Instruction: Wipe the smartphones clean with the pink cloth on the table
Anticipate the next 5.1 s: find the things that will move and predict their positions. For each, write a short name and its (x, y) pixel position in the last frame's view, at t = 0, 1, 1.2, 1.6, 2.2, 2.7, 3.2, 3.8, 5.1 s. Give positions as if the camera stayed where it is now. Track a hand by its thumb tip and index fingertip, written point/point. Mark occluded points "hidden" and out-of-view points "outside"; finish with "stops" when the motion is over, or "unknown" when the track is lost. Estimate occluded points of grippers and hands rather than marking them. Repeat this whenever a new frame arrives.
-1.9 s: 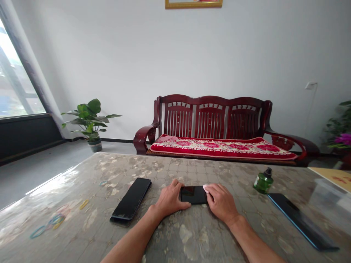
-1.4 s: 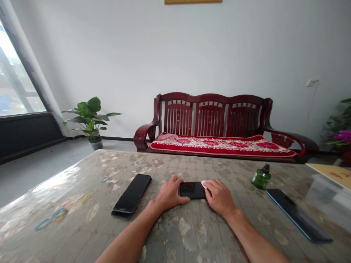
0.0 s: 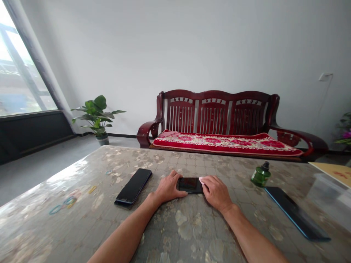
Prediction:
small pink cloth: (202, 180) (200, 181) (199, 183) (197, 185) (200, 187) (203, 186) (206, 182) (203, 182) (202, 177)
left hand: (184, 194)/(182, 180) (185, 195)/(182, 180) (185, 196)/(182, 180) (185, 194)/(182, 181) (185, 194)/(182, 181) (185, 194)/(182, 181) (185, 195)/(182, 182) (185, 195)/(182, 183) (186, 184)/(181, 187)
right hand: (204, 183)/(199, 181) (203, 185)/(198, 182) (202, 186)/(196, 184) (201, 191)/(195, 186) (203, 191)/(197, 189) (206, 190)/(200, 187) (208, 185)/(202, 183) (205, 184)/(200, 182) (204, 183)/(199, 175)

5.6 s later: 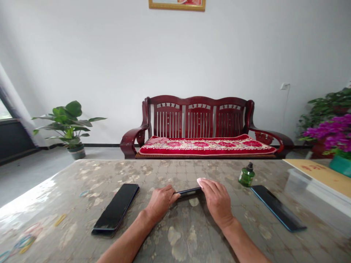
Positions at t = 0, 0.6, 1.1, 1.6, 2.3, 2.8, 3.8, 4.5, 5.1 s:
dark smartphone: (189, 191) (189, 190) (190, 189) (187, 190) (189, 197) (190, 200) (195, 205) (190, 209) (191, 208)
small pink cloth: (201, 182) (201, 180) (205, 179) (209, 182) (198, 187) (196, 191) (197, 193) (192, 197) (188, 190)
left hand: (178, 193)/(173, 199) (177, 192)/(174, 198) (175, 191)/(173, 198) (174, 188)/(172, 197) (179, 195)/(176, 206) (179, 214)/(181, 196) (186, 229)/(190, 211) (188, 239)/(188, 210) (186, 236)/(188, 210)
right hand: (203, 188)/(197, 180) (202, 185)/(197, 179) (210, 180)/(205, 177) (215, 184)/(209, 181) (202, 189)/(195, 187) (199, 191)/(193, 193) (200, 196)/(193, 195) (195, 202)/(188, 201) (190, 192)/(186, 195)

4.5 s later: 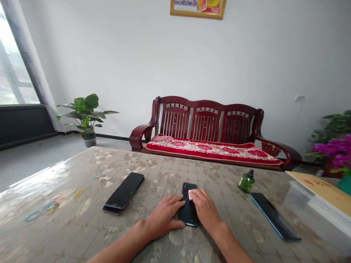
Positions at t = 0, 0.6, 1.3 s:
small pink cloth: (191, 194) (188, 187) (187, 193)
right hand: (194, 199)/(187, 197) (190, 189)/(186, 192) (190, 195)/(186, 198)

